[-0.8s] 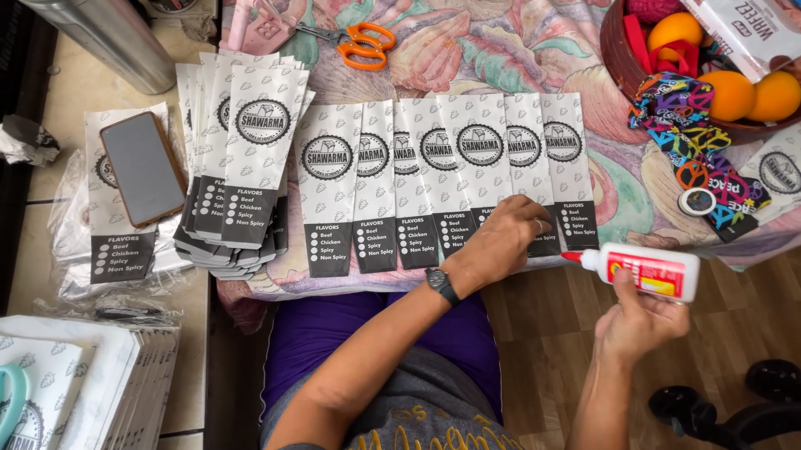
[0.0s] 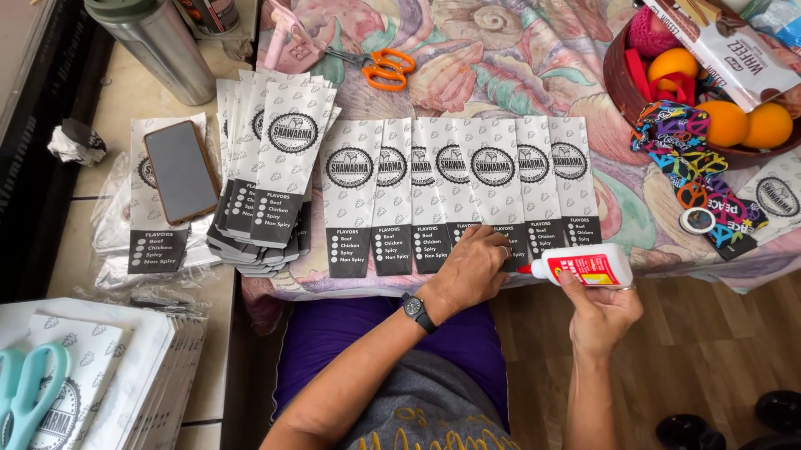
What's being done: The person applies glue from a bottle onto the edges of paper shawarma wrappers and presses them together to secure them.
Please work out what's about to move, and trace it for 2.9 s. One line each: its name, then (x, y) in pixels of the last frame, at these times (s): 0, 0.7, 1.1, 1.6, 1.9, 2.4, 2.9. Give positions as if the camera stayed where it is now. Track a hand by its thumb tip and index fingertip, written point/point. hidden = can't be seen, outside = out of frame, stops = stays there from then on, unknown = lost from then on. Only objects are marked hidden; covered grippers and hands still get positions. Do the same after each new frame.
white glue bottle with red tip: (582, 266) (560, 271) (593, 276) (590, 276) (566, 273) (563, 269) (515, 264)
left hand: (507, 279)/(505, 261) (504, 279)/(501, 263) (509, 270)/(500, 264) (485, 263)/(503, 259) (493, 261)/(499, 264) (468, 259)/(460, 264) (461, 276)/(467, 264)
right hand: (560, 274)/(596, 261) (543, 276)/(561, 270) (576, 278)/(601, 271) (573, 278)/(594, 275) (547, 276)/(568, 268) (547, 275)/(576, 261) (497, 274)/(514, 260)

